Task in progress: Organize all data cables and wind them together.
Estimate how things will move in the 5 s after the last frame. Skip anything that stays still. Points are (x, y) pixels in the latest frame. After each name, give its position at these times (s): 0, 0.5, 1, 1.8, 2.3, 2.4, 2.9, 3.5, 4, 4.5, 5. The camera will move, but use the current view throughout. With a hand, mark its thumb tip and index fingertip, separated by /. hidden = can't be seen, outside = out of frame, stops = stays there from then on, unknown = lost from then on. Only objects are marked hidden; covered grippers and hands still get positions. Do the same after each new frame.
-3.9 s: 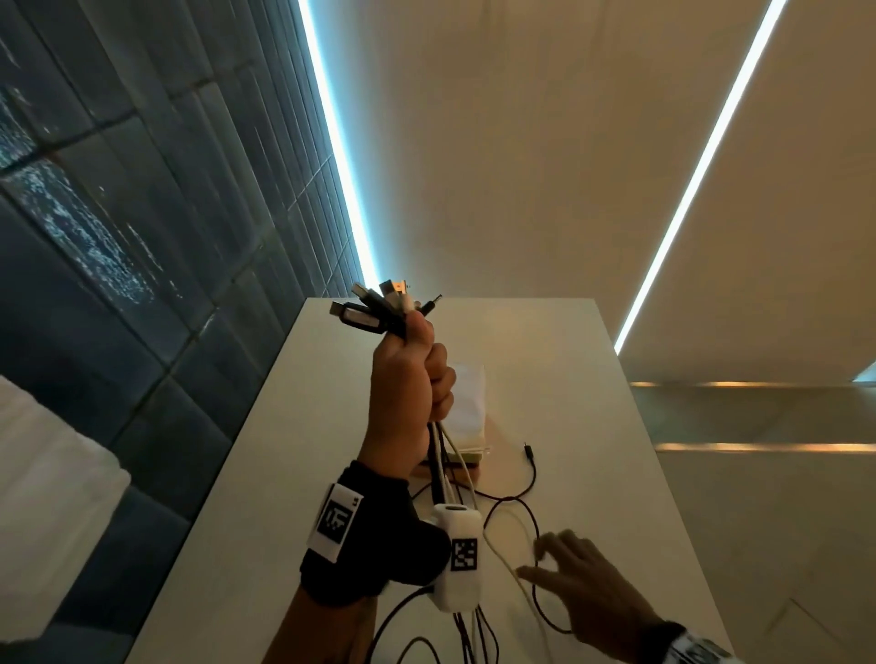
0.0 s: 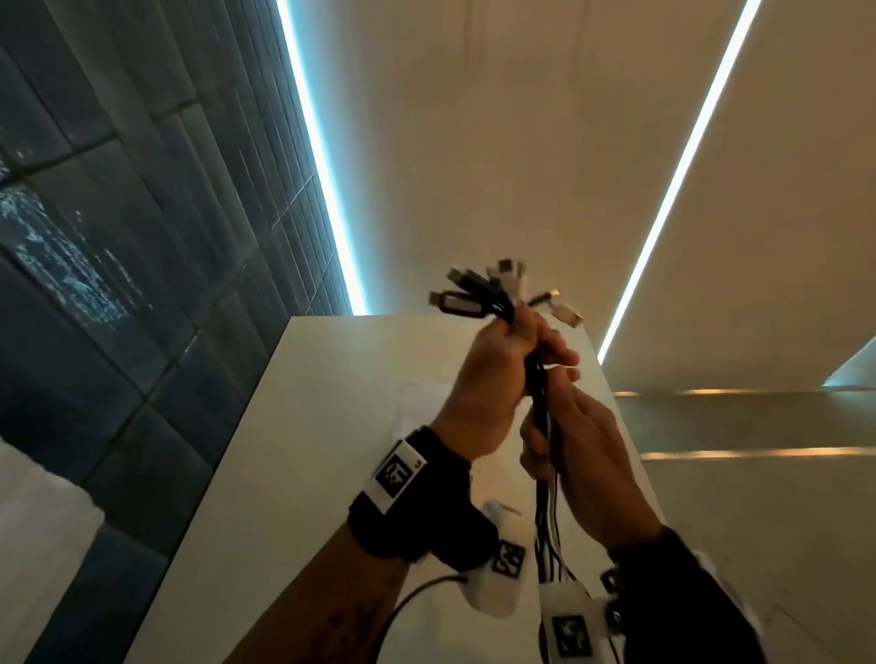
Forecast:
bundle of black and white data cables: (520, 329) (402, 296) (493, 314) (388, 363) (469, 461) (470, 466) (487, 470) (458, 412) (434, 379) (407, 334) (388, 359)
left hand: (525, 310)/(547, 341) (410, 273)/(418, 284) (487, 281)/(526, 299) (402, 338)/(402, 354) (483, 436)/(484, 470) (505, 490)/(513, 485) (518, 479)/(507, 504) (483, 374)/(472, 432) (441, 331)/(447, 381) (460, 332)/(420, 348) (403, 305)/(403, 349)
right hand: (553, 379)/(504, 411) (702, 657)/outside (645, 405)/(586, 382) (530, 512)/(556, 563) (529, 396)/(551, 431) (517, 394)/(531, 428) (529, 415)/(551, 452) (533, 408)/(523, 374) (471, 447)/(481, 447) (548, 497)/(531, 453) (463, 457)/(468, 497)

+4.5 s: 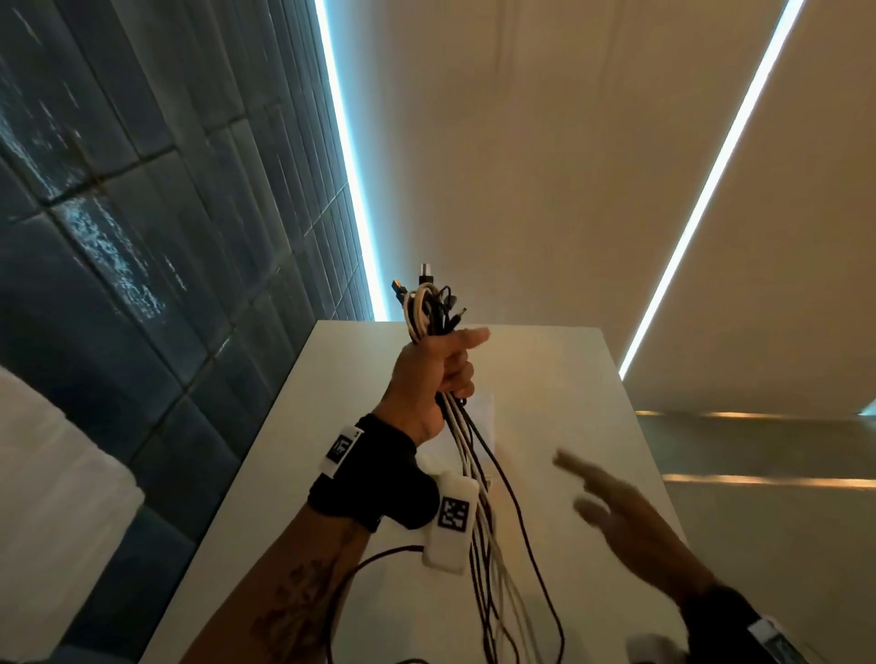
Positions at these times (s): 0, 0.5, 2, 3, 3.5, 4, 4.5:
bundle of black and white data cables: (435, 335) (417, 359) (486, 438) (438, 384) (381, 341) (416, 376) (398, 400)
left hand: (486, 336)/(448, 349) (432, 308)/(431, 350) (535, 431)/(522, 459) (467, 361)/(474, 384) (403, 299)/(408, 334) (429, 331)/(445, 357) (424, 362)/(413, 391)
right hand: (566, 501)/(551, 458) (485, 455)/(489, 494) (525, 415)/(553, 435) (458, 446)/(461, 425) (529, 506)/(512, 493) (479, 438)/(491, 494) (510, 502)/(553, 528)

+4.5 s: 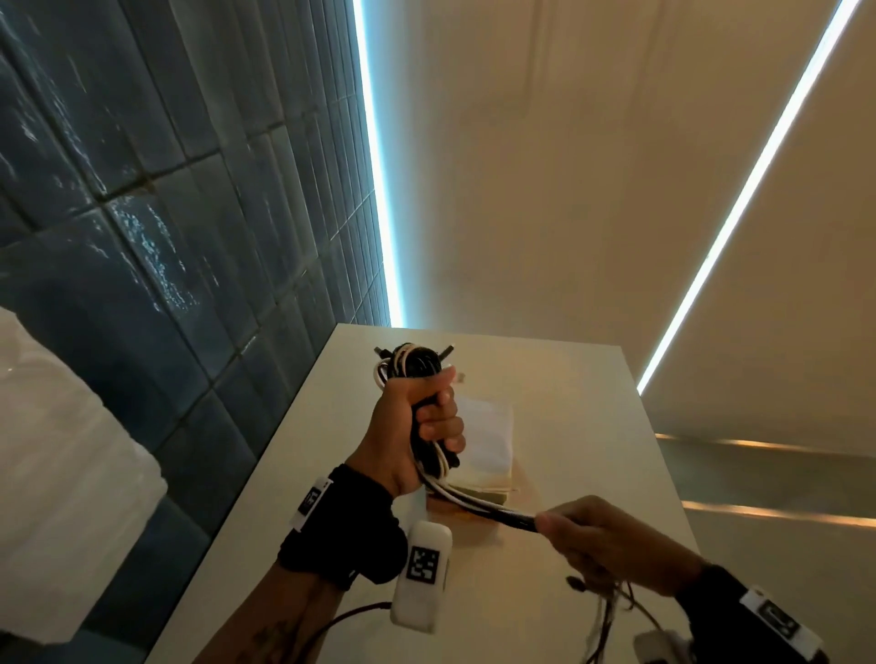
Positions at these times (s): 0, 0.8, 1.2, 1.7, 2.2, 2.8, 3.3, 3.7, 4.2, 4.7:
bundle of black and white data cables: (427, 408) (486, 470) (478, 477) (438, 449) (476, 455) (416, 415) (425, 414) (423, 432) (463, 472) (431, 463)
left hand: (455, 372)/(444, 400) (535, 498)/(532, 466) (538, 463)/(522, 489) (485, 415)/(473, 442) (508, 403)/(531, 442) (434, 370)/(422, 402) (443, 372)/(446, 387) (455, 387)/(438, 412) (507, 475)/(523, 467) (474, 461)/(462, 465)
right hand: (536, 519)/(578, 549) (523, 440)/(533, 434) (522, 443)/(542, 447) (560, 453)/(561, 486) (489, 499)/(496, 501) (501, 535)/(484, 559) (486, 480)/(469, 526) (497, 506)/(502, 537) (504, 451)/(490, 461) (533, 430)/(533, 458)

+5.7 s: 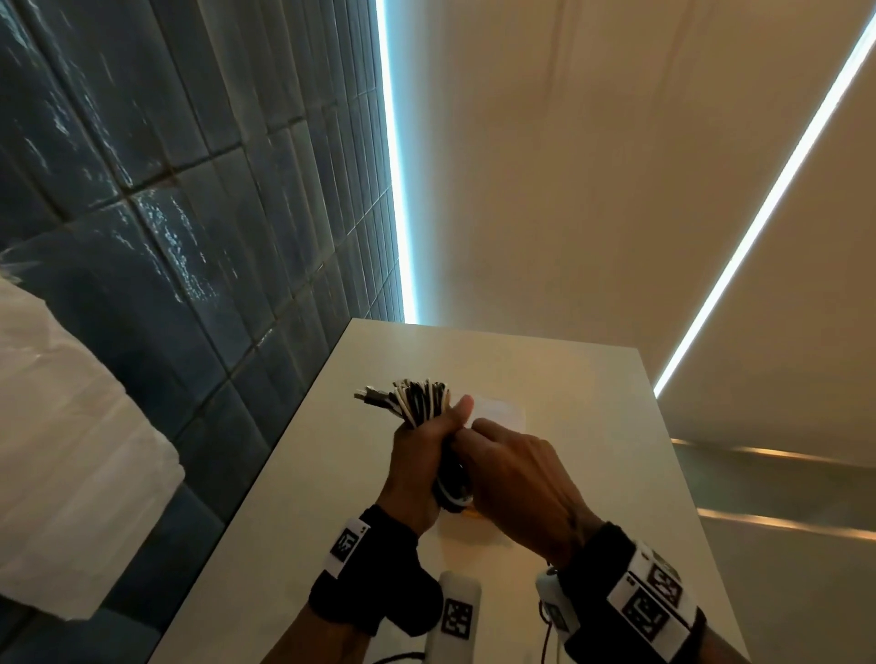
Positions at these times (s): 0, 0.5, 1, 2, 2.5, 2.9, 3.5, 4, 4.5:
bundle of black and white data cables: (438, 441) (377, 384) (418, 404) (459, 479) (465, 479) (444, 461) (450, 449) (406, 411) (431, 407)
left hand: (472, 403)/(470, 419) (405, 358)/(386, 371) (438, 370)/(438, 377) (499, 481)/(491, 483) (507, 476)/(515, 462) (484, 447)/(489, 461) (473, 391)/(481, 426) (432, 373)/(423, 395) (461, 376)/(453, 381)
right hand: (455, 465)/(451, 454) (523, 552)/(492, 537) (480, 476)/(477, 519) (545, 428)/(570, 462) (523, 406)/(539, 439) (537, 422)/(557, 452) (494, 429)/(491, 449) (496, 493)/(505, 533) (484, 447)/(458, 496)

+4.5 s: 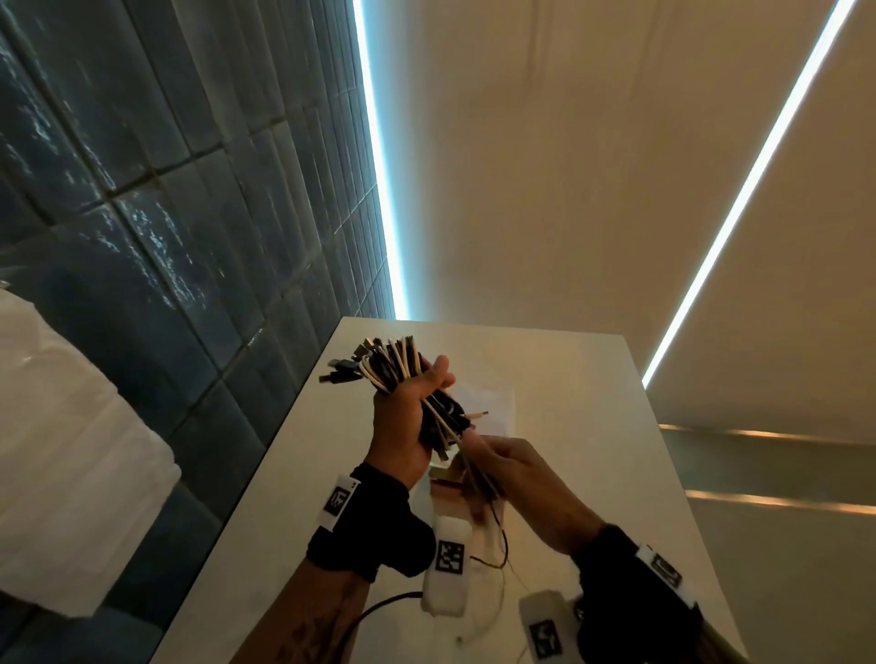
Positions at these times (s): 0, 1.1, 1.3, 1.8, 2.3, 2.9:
bundle of black and white data cables: (418, 393) (472, 462) (472, 463) (413, 431) (454, 431) (403, 402)
left hand: (446, 363)/(438, 367) (513, 445)/(515, 449) (515, 453)/(514, 460) (451, 405)/(445, 407) (482, 390)/(484, 413) (434, 382)/(421, 368)
right hand: (470, 428)/(446, 477) (511, 414)/(522, 425) (506, 419)/(521, 415) (550, 409)/(548, 440) (469, 420)/(468, 440) (523, 537)/(496, 529)

